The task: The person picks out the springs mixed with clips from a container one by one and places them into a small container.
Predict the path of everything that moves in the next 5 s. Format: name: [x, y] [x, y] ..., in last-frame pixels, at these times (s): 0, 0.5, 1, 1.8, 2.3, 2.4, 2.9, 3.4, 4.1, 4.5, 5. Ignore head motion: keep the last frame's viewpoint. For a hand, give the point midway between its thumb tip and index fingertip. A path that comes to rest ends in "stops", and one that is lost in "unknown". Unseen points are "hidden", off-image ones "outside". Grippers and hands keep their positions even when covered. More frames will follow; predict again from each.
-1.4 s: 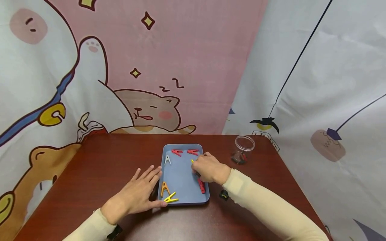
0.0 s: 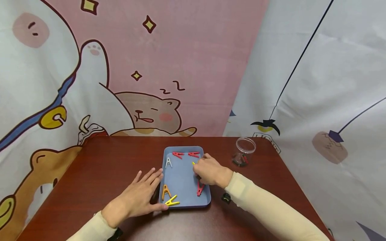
small dark metal spring: hidden [197, 172] [198, 170] [203, 166] [208, 162] [209, 161] [213, 158] [221, 152] [236, 145] [240, 142] hidden
right hand: [204, 181] [201, 177] [202, 175] [208, 169] [213, 165] [213, 164] [217, 160] [225, 155] [239, 147] [246, 145] [248, 145]

